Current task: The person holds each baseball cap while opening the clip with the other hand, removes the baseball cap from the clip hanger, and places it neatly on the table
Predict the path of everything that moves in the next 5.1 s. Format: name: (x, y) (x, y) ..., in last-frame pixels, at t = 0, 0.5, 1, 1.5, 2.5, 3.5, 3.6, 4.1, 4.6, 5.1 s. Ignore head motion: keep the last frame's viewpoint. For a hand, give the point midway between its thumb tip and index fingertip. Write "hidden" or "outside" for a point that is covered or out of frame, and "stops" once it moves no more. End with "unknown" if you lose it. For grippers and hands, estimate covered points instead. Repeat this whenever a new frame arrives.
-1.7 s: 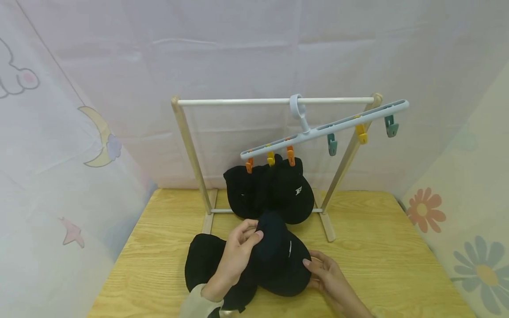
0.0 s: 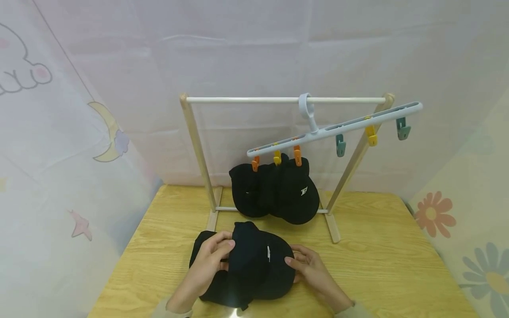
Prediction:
black baseball cap with white logo: (259, 261) (252, 262) (245, 264) (240, 264) (235, 266) stops
left hand: (243, 242) (236, 246) (228, 248) (221, 249) (214, 250) (216, 251) (216, 251) (214, 248) (215, 244) (220, 236)
right hand: (290, 255) (283, 256) (276, 256) (271, 257) (267, 259) (270, 262) (270, 262) (271, 265) (273, 265) (279, 249)

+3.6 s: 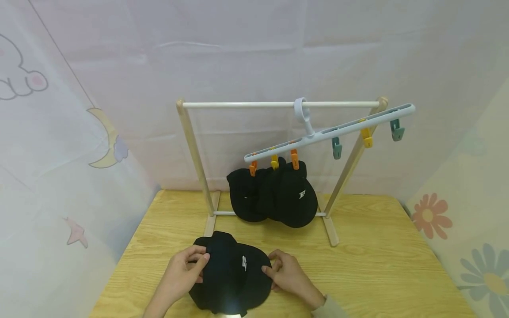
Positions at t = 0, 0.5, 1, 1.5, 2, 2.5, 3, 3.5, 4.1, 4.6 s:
left hand: (214, 255) (212, 252) (213, 249) (218, 241) (228, 226) (241, 212) (249, 199) (251, 192) (257, 186) unknown
right hand: (269, 266) (270, 269) (272, 269) (277, 253) (287, 233) (297, 212) (305, 194) (310, 178) (308, 165) unknown

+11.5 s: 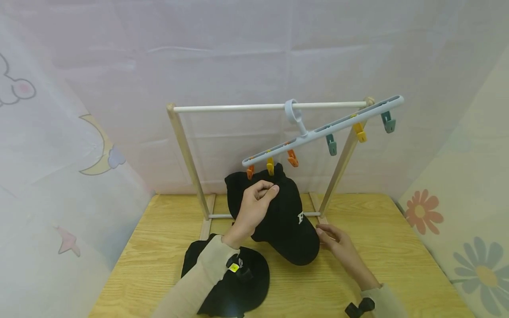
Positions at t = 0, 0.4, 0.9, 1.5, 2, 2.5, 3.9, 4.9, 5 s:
black baseball cap with white logo: (285, 221) (286, 221) (287, 227) (290, 235) (287, 242) (282, 250) (266, 256) (255, 261) (254, 262)
left hand: (284, 190) (284, 191) (285, 197) (287, 206) (282, 216) (273, 228) (252, 240) (242, 246) (242, 246)
right hand: (324, 228) (322, 240) (322, 246) (326, 247) (325, 249) (321, 252) (302, 253) (289, 258) (288, 258)

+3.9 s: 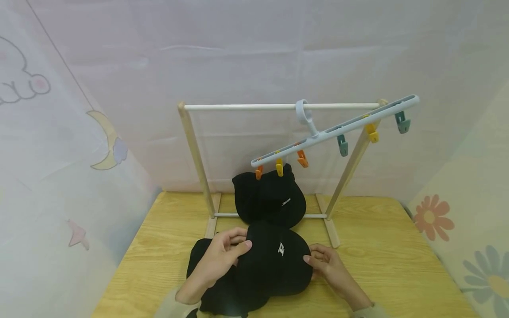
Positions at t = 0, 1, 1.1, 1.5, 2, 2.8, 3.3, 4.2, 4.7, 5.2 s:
black baseball cap with white logo: (272, 259) (261, 264) (260, 265) (256, 266) (255, 268) (257, 270) stops
left hand: (258, 241) (248, 247) (247, 247) (244, 249) (243, 250) (243, 253) (242, 252) (234, 240) (235, 234) (238, 222)
right hand: (308, 258) (294, 262) (293, 262) (291, 262) (289, 263) (293, 265) (297, 267) (301, 248) (302, 237) (302, 223)

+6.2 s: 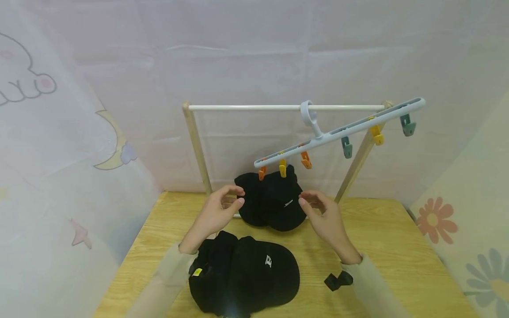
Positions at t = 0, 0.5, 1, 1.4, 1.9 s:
left hand: (249, 197) (255, 191) (261, 190) (265, 188) unknown
right hand: (307, 199) (303, 187) (299, 177) (294, 170) unknown

